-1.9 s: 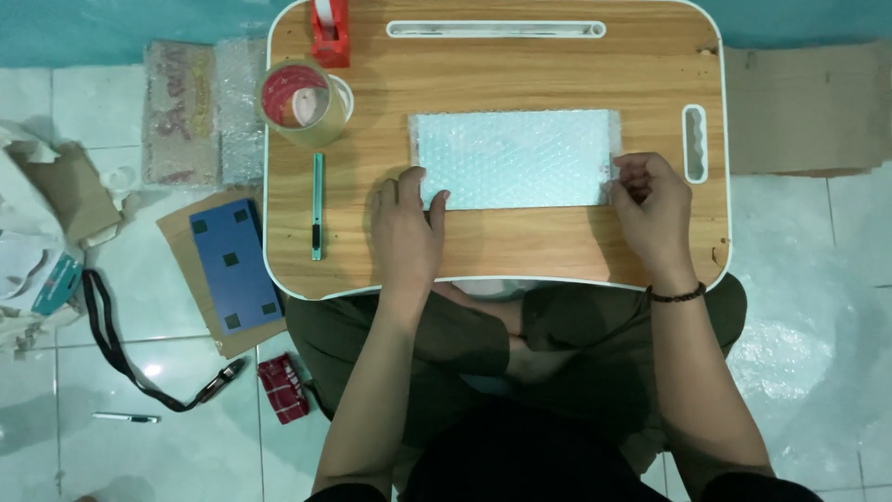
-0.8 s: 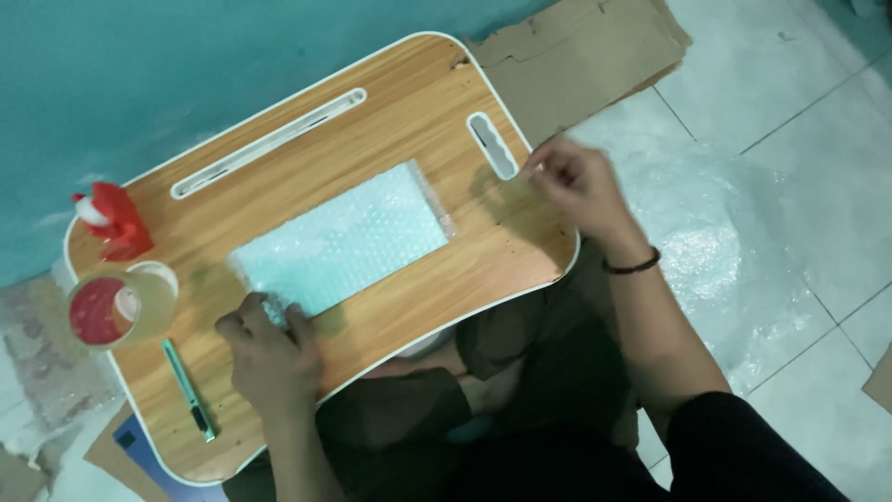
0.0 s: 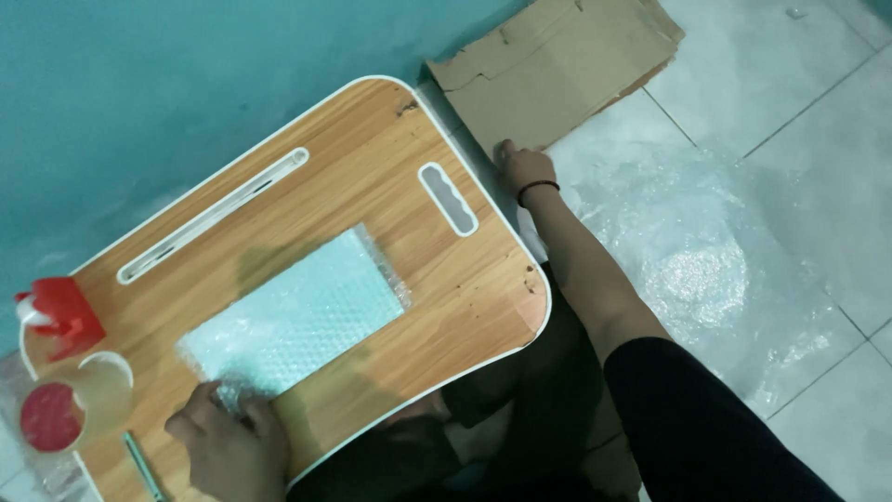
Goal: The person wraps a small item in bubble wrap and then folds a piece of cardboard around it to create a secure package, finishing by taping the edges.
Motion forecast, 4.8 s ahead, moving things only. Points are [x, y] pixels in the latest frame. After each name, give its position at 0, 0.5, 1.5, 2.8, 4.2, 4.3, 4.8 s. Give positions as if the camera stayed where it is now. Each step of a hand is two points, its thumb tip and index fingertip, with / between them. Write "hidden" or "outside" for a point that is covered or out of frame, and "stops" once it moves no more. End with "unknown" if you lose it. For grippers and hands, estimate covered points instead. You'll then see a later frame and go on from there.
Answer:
bubble-wrapped light blue box: [295, 315] [295, 315] [295, 315] [303, 311] [435, 269] [421, 285] [522, 240]
creased brown cardboard sheet: [546, 77] [546, 68] [598, 154] [198, 448] [275, 354] [257, 357] [280, 402]
left hand: [246, 405]/[213, 390] [238, 404]/[218, 394] [234, 407]/[186, 405] outside/[331, 486] [364, 451]/[389, 408] [343, 447]/[400, 396] outside/[308, 500]
right hand: [505, 159]/[509, 153] [515, 143]/[519, 140] [646, 203]/[632, 203] [344, 373]/[278, 291] [489, 341]/[434, 246] [472, 368]/[414, 261] [564, 313]/[571, 217]

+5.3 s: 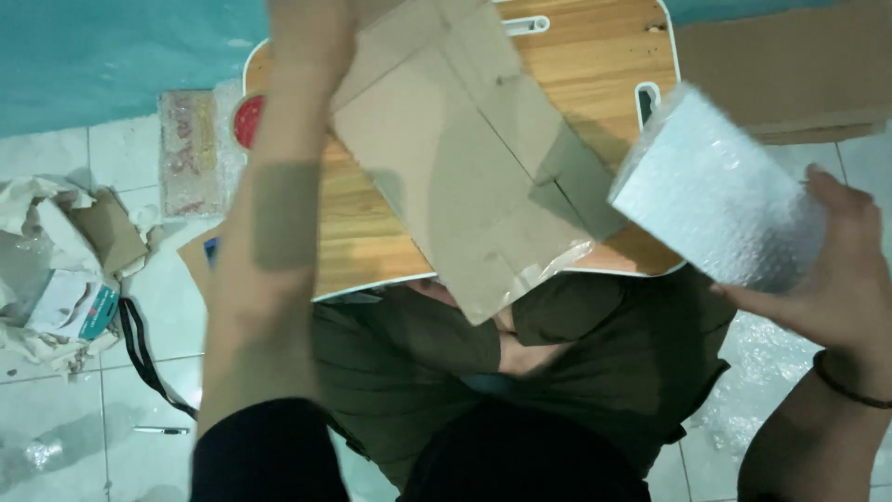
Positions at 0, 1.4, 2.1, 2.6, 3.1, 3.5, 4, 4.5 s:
bubble-wrapped light blue box: [725, 195] [483, 166] [495, 162] stops
creased brown cardboard sheet: [467, 139] [467, 150] [473, 155] [472, 154] [474, 157] [471, 159] [476, 156] [479, 157]
left hand: [326, 44]/[334, 17] [428, 257]/[394, 174] [433, 257]/[408, 195] [467, 304]/[464, 285] [462, 300]/[463, 290] [470, 297]/[469, 285] [447, 310]/[438, 284] [448, 304]/[440, 297]
right hand: [731, 294]/[821, 178] [518, 219]/[488, 128] [541, 295]/[539, 273] [508, 299]/[509, 278] [509, 296]/[508, 286] [508, 299]/[513, 294] [524, 297]/[520, 266] [535, 293]/[534, 278]

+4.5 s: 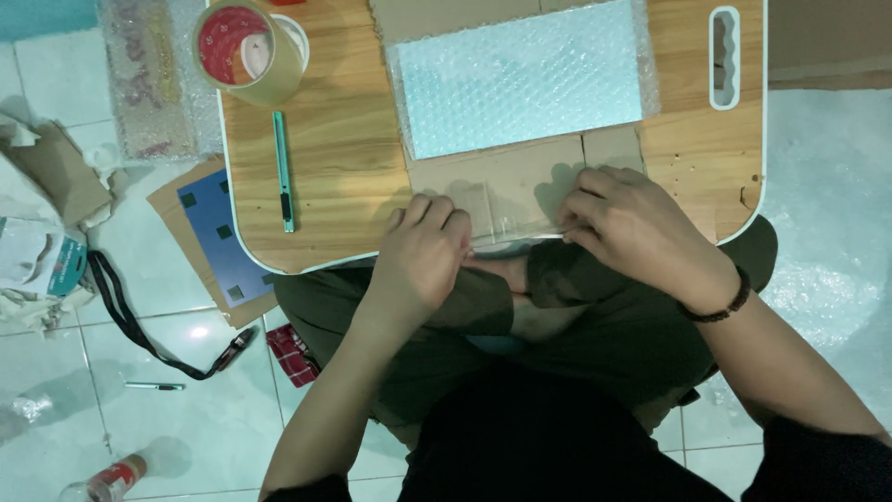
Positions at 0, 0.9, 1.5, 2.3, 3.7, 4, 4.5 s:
creased brown cardboard sheet: [511, 67] [521, 69] [523, 69] [526, 69] [532, 69] [535, 76] [544, 66]
left hand: [468, 247]/[461, 239] [436, 225]/[432, 222] [456, 230]/[445, 230] [453, 227]/[441, 227] [474, 237]/[473, 227] [476, 239]/[478, 227] [457, 224]/[460, 203]
right hand: [568, 234]/[568, 217] [587, 236]/[588, 212] [584, 233]/[585, 221] [599, 225]/[592, 214] [589, 228]/[599, 231] [598, 235]/[601, 235] [659, 207]/[670, 203]

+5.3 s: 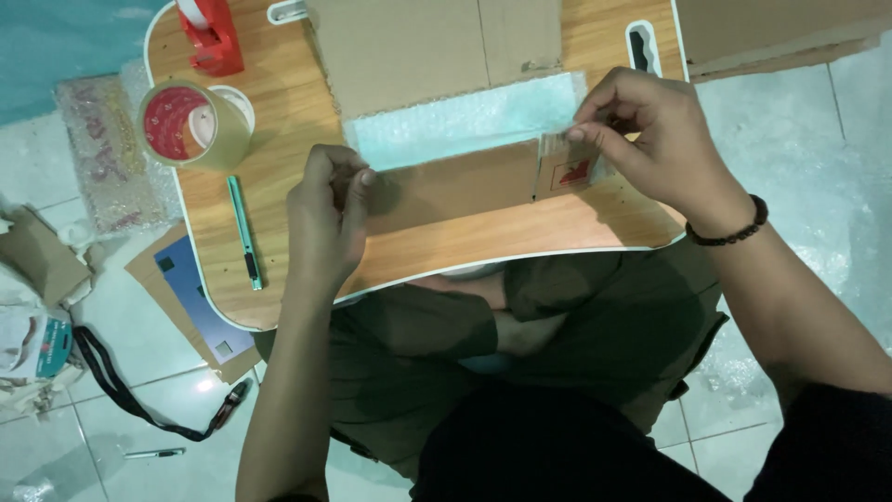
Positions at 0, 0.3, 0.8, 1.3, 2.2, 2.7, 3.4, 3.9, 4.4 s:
bubble-wrapped light blue box: [471, 137] [468, 135] [452, 118] [444, 116] [427, 106] stops
creased brown cardboard sheet: [457, 86] [455, 84] [438, 63] [436, 57] [432, 55] [427, 53] [426, 59] [449, 111] [446, 119]
left hand: [368, 175]/[362, 169] [375, 180]/[331, 125] [365, 215]/[348, 192] [377, 200]/[351, 208] [359, 154]/[355, 150] [344, 136]/[353, 137] [391, 147]/[367, 134] [405, 135]/[407, 126] [400, 112]/[402, 115]
right hand: [574, 133]/[589, 125] [571, 148]/[583, 94] [560, 159]/[571, 145] [550, 159]/[565, 152] [549, 119]/[557, 103] [548, 94]/[551, 86] [504, 131]/[499, 73] [492, 113]/[494, 108] [486, 89]/[482, 79]

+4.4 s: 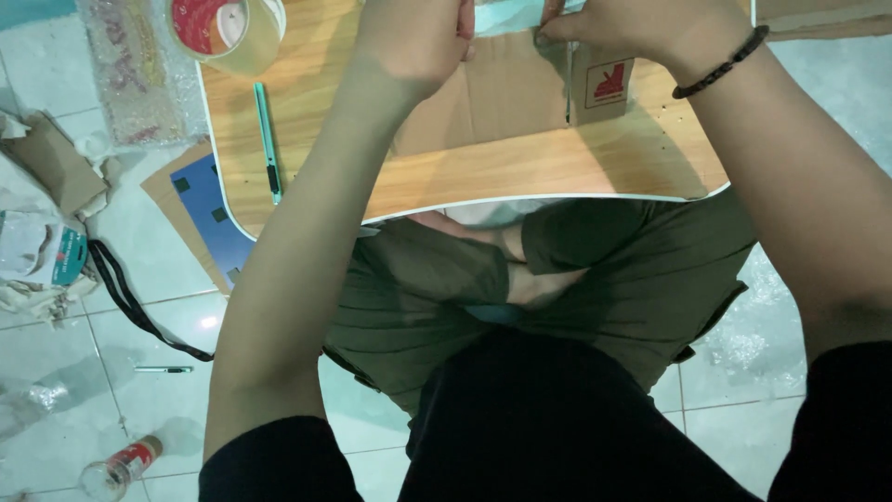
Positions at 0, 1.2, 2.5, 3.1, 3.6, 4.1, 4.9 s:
creased brown cardboard sheet: [507, 56] [509, 54] [506, 49] [506, 46] [505, 44] [503, 41] [481, 24]
left hand: [460, 40]/[462, 43] [450, 38]/[457, 46] [438, 40]/[418, 34] [429, 34]/[420, 28] [425, 28]/[416, 27] [425, 23]/[412, 18] [421, 187]/[387, 129]
right hand: [554, 26]/[551, 15] [578, 22]/[570, 24] [577, 25]/[586, 16] [578, 11]/[585, 2] [572, 13]/outside outside [624, 156]/[639, 120]

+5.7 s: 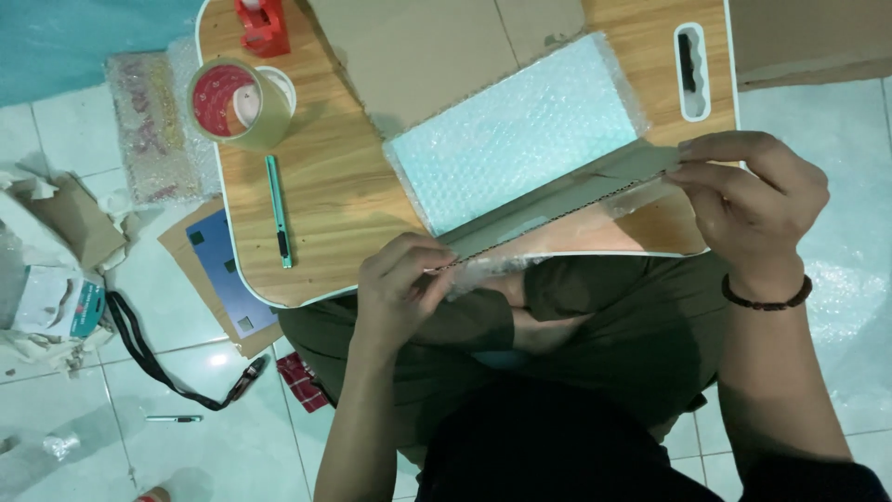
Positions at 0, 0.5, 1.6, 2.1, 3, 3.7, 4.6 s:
bubble-wrapped light blue box: [516, 135] [507, 151] [549, 136] [550, 96] [509, 77] [514, 142] [506, 134]
creased brown cardboard sheet: [477, 84] [471, 97] [497, 128] [523, 133] [516, 149] [512, 135] [510, 94]
left hand: [456, 270]/[449, 258] [440, 270]/[424, 255] [426, 261]/[394, 252] [388, 259]/[325, 208] [504, 373]/[495, 360] [397, 268]/[406, 246] [422, 189]/[385, 143]
right hand: [679, 157]/[677, 172] [648, 155]/[667, 180] [625, 245]/[662, 210] [672, 131]/[736, 67] [553, 122]/[552, 9] [566, 182]/[543, 73] [573, 205]/[582, 99]

